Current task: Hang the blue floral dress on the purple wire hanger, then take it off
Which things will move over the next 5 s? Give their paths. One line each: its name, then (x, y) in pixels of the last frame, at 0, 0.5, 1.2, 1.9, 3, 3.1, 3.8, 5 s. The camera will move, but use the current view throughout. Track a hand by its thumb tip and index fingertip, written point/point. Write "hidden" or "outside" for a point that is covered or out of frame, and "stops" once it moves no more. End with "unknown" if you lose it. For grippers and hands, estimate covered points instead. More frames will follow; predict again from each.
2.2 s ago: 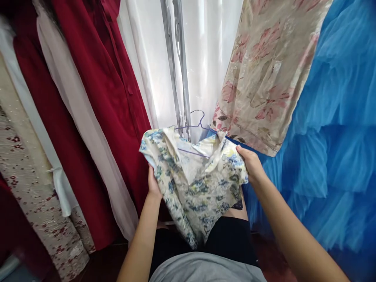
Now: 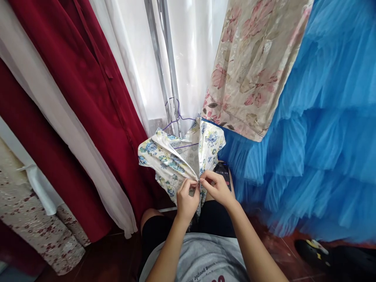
blue floral dress: (183, 168) (182, 164) (186, 171) (188, 172) (213, 189) (213, 188) (180, 177) (189, 171)
left hand: (198, 185)/(199, 187) (197, 196)/(203, 195) (184, 126)/(185, 129) (141, 155)/(143, 156) (210, 168)/(212, 175) (208, 169)/(210, 176) (145, 160)/(149, 160) (159, 134)/(155, 134)
right hand: (201, 180)/(202, 185) (189, 127)/(189, 130) (189, 134)/(188, 139) (184, 157)/(185, 160) (219, 155)/(208, 175) (221, 155)/(209, 176) (191, 143)/(189, 137) (214, 132)/(215, 131)

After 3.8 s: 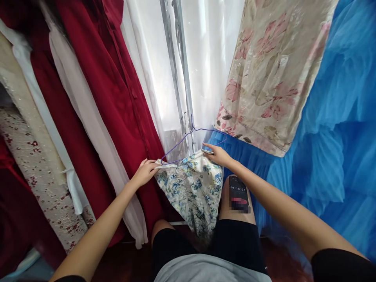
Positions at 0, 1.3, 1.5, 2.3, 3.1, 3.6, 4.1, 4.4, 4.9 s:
blue floral dress: (193, 188) (202, 183) (198, 180) (193, 181) (188, 180) (185, 180) (186, 190) (189, 188) (191, 183)
purple wire hanger: (193, 136) (193, 136) (193, 136) (193, 136) (186, 130) (184, 128) (187, 141) stops
left hand: (160, 169)/(164, 168) (174, 145)/(170, 145) (164, 141)/(158, 142) (157, 148)/(157, 152) unknown
right hand: (205, 154)/(202, 148) (229, 143)/(230, 143) (227, 145)/(231, 147) (225, 143)/(216, 149) (267, 240)/(226, 183) (257, 227)/(229, 214) (208, 205)/(204, 209) (197, 188)/(201, 196) (201, 192)/(206, 199)

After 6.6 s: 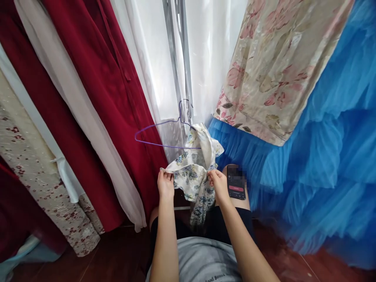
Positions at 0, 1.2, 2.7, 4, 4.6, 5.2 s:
blue floral dress: (196, 176) (218, 176) (191, 173) (200, 175) (191, 176) (190, 174)
purple wire hanger: (176, 132) (176, 132) (176, 132) (207, 127) (191, 129) (191, 129)
right hand: (204, 169)/(206, 175) (233, 139)/(234, 140) (227, 129)/(219, 138) (245, 142)/(243, 148) (250, 158)/(251, 153) (198, 180)/(202, 191)

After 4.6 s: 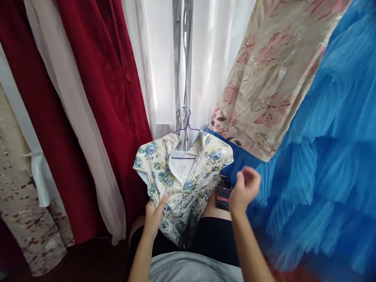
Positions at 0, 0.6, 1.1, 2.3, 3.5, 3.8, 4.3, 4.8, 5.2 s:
blue floral dress: (181, 184) (181, 182) (184, 182) (190, 179) (204, 170) (203, 189) (206, 208) (179, 182) (178, 183)
left hand: (168, 196)/(165, 190) (175, 202)/(174, 195) (164, 203)/(156, 202) (192, 143)/(193, 144) (195, 172)/(196, 171) (208, 164)/(214, 166) unknown
right hand: (240, 171)/(241, 167) (188, 189)/(191, 200) (196, 194)/(198, 205) (195, 142)/(195, 148) (182, 192)/(180, 189) unknown

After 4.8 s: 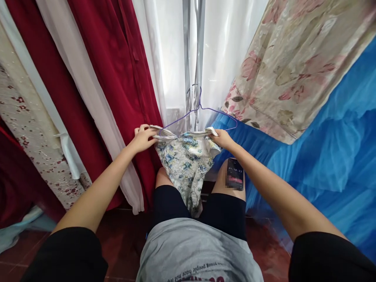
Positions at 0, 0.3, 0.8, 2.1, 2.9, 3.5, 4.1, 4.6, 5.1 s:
blue floral dress: (188, 163) (187, 164) (186, 163) (197, 159) hidden hidden (190, 160) (189, 161) (191, 158)
left hand: (159, 141)/(160, 139) (157, 140)/(159, 138) (169, 125)/(170, 127) (159, 126)/(159, 131) unknown
right hand: (210, 135)/(208, 135) (211, 140)/(210, 141) (205, 145)/(206, 149) (242, 117)/(231, 125) (285, 192)/(240, 168) (244, 189)/(228, 187) (196, 167)/(198, 177) (206, 172)/(210, 178) (197, 162)/(203, 169)

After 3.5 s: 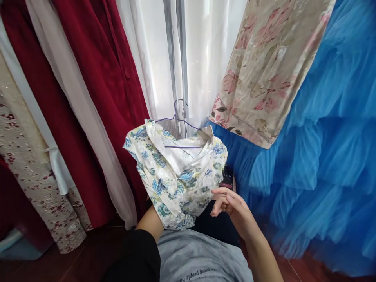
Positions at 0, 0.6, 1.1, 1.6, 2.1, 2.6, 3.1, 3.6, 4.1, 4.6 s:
blue floral dress: hidden (179, 168) (178, 170) (180, 166) (181, 162) (180, 166) (179, 172) (185, 194) (204, 187) (188, 172)
right hand: (225, 194)/(212, 192) (184, 175)/(187, 185) (194, 179)/(198, 185) (184, 171)/(190, 177) (183, 130)/(185, 133) (181, 137)/(186, 140) (185, 164)/(188, 169) (189, 173)/(186, 177) (221, 165)/(219, 160) (196, 128)/(200, 126)

